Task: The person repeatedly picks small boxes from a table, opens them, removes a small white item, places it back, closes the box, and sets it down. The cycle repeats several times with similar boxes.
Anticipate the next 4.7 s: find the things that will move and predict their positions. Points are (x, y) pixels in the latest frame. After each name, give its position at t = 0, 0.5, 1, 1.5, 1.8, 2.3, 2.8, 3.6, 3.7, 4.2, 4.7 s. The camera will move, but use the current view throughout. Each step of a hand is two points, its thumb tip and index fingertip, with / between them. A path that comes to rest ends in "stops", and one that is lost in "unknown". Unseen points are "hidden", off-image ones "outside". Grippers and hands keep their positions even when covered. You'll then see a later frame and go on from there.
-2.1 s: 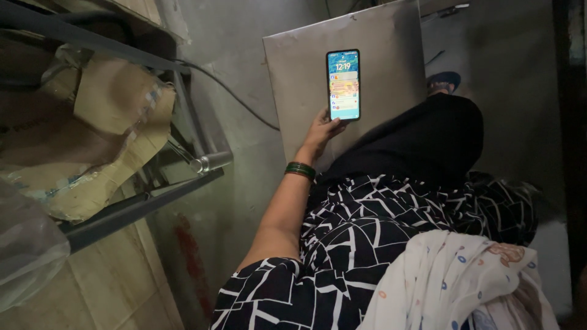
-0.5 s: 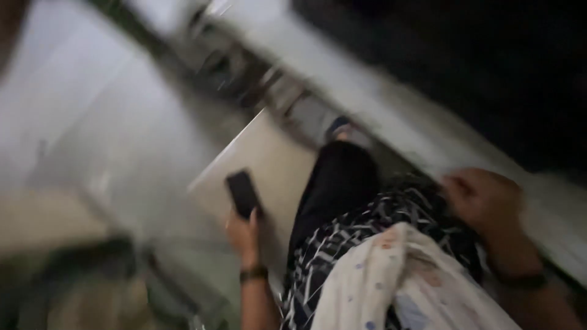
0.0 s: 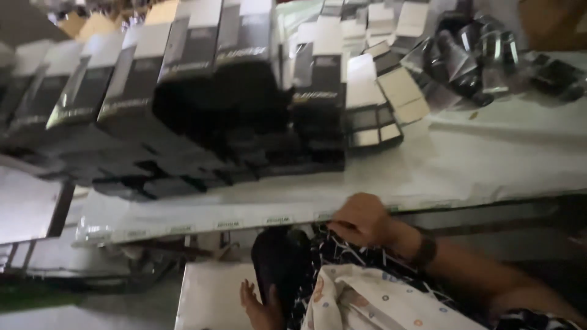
black and white Glamorich box: (364, 99) (364, 99) (358, 188) (316, 259) (288, 264) (297, 314) (302, 287) (294, 319) (290, 316) (303, 308) (300, 294)
dark cosmetic tube: hidden hidden hidden hidden hidden (475, 132) (444, 207) (339, 293) (336, 289) (329, 291) hidden
left hand: (273, 286)/(243, 281) (313, 274)/(293, 254) (332, 261)/(334, 237) (314, 306)/(294, 264) (270, 315)/(271, 288) (258, 324)/(284, 316) (266, 312)/(291, 314) outside/(265, 303) (254, 329)/(260, 304) (259, 320)/(276, 301) (258, 327)/(257, 298)
right hand: (331, 224)/(339, 221) (373, 170)/(401, 120) (380, 266)/(380, 249) (452, 143)/(446, 128) (454, 140)/(451, 131) (479, 124)/(477, 124) (456, 190)/(452, 189) (373, 262)/(369, 263) (366, 271)/(360, 267) (342, 284)/(338, 283) (339, 290)/(342, 281)

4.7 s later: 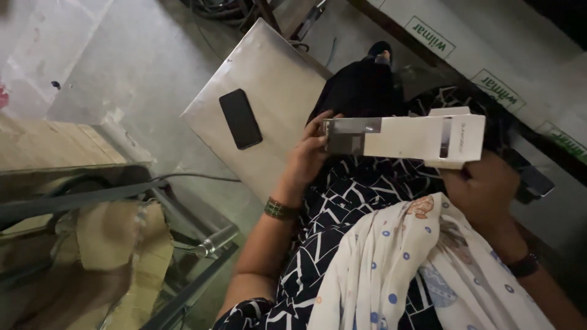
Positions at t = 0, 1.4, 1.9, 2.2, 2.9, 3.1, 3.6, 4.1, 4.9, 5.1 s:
black and white Glamorich box: (385, 138) (400, 148) (399, 149) (400, 149) (396, 149) (395, 150) (403, 148) (403, 129) (367, 124) (362, 129)
left hand: (321, 138)/(331, 112) (334, 119)/(355, 112) (333, 117)/(357, 109) (335, 119)/(358, 113) (327, 115)/(351, 113) (327, 116)/(351, 114) (336, 120)/(357, 118) (349, 129)/(359, 107) (356, 140)/(337, 101) (353, 131)/(349, 119)
right hand: (437, 161)/(448, 156) (440, 173)/(447, 164) (434, 170)/(441, 162) (433, 174)/(439, 165) (440, 191)/(445, 182) (445, 194)/(450, 185) (441, 182)/(447, 172) (439, 140)/(445, 130) (399, 136)/(394, 113) (389, 143)/(386, 122)

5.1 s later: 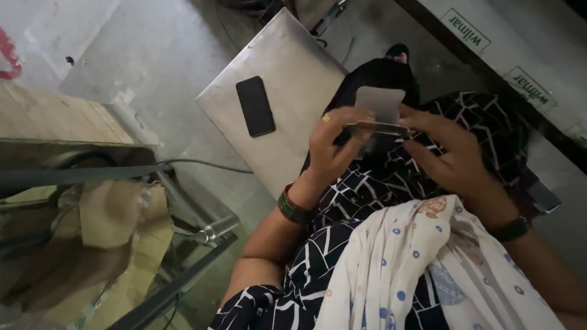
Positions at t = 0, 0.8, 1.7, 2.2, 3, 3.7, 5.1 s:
black and white Glamorich box: (379, 128) (375, 129) (388, 129) (384, 131) (387, 138) (382, 145) (389, 126)
left hand: (370, 130)/(367, 117) (380, 129)/(381, 119) (357, 134)/(356, 126) (357, 131)/(352, 125) (368, 141)/(365, 137) (376, 149)/(379, 136) (367, 140)/(361, 123)
right hand: (405, 144)/(404, 123) (405, 136)/(404, 129) (411, 130)/(413, 132) (403, 146)/(409, 139) (403, 151)/(406, 135) (408, 146)/(397, 140) (402, 149)/(412, 124)

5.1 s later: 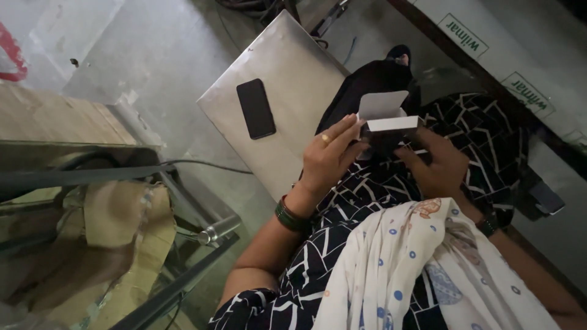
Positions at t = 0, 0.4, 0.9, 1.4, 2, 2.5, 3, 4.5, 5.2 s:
left hand: (366, 142)/(359, 124) (374, 150)/(373, 122) (375, 154)/(372, 136) (375, 153)/(375, 124) (376, 155)/(370, 120) (377, 156)/(369, 118) (376, 157)/(366, 119) (379, 156)/(374, 145) (381, 156)/(377, 144)
right hand: (400, 151)/(410, 126) (406, 137)/(407, 132) (401, 134)/(412, 128) (392, 148)/(393, 129) (402, 149)/(392, 143) (398, 148)/(391, 144) (397, 148)/(392, 143) (392, 137)/(397, 123) (396, 140)/(391, 120)

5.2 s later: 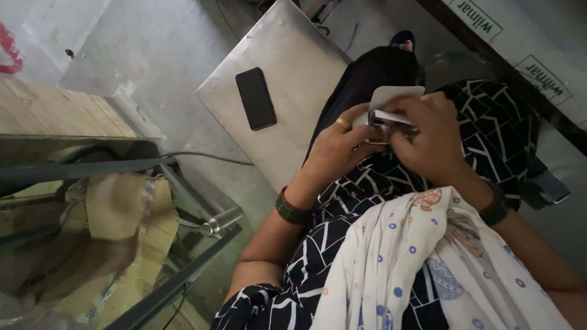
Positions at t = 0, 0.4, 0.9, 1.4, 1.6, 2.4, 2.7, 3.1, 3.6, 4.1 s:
left hand: (381, 148)/(376, 135) (380, 147)/(379, 122) (381, 148)/(381, 119) (382, 148)/(382, 114) (382, 145)/(372, 103) (367, 118)/(375, 109) (369, 117)/(375, 104) (371, 116)/(372, 108) (372, 115)/(367, 99) (369, 114)/(371, 102)
right hand: (396, 130)/(391, 110) (402, 127)/(388, 109) (417, 114)/(408, 109) (410, 120)/(405, 109) (415, 120)/(404, 112) (386, 130)/(382, 123) (386, 128)/(382, 120) (390, 129)/(389, 120) (400, 122)/(387, 108) (393, 124)/(382, 109)

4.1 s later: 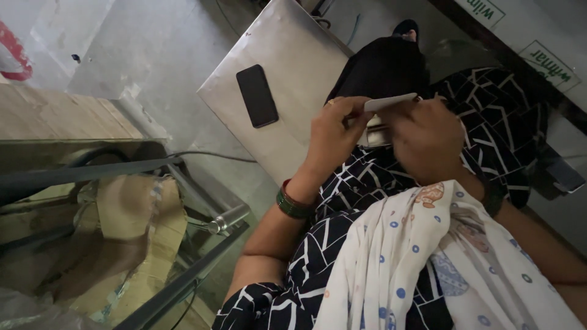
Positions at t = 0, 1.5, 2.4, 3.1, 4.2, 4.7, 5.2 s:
black and white Glamorich box: (382, 122) (392, 121) (397, 108) (387, 111) (376, 99) outside hidden
left hand: (369, 113)/(370, 100) (373, 117)/(381, 102) (381, 137)/(381, 108) (378, 123)/(356, 108) (362, 115)/(355, 100) (378, 107)/(375, 75) (394, 134)/(394, 117)
right hand: (394, 123)/(382, 107) (394, 111)/(394, 103) (417, 109)/(412, 83) (395, 132)/(390, 109) (379, 134)/(400, 89) outside unknown

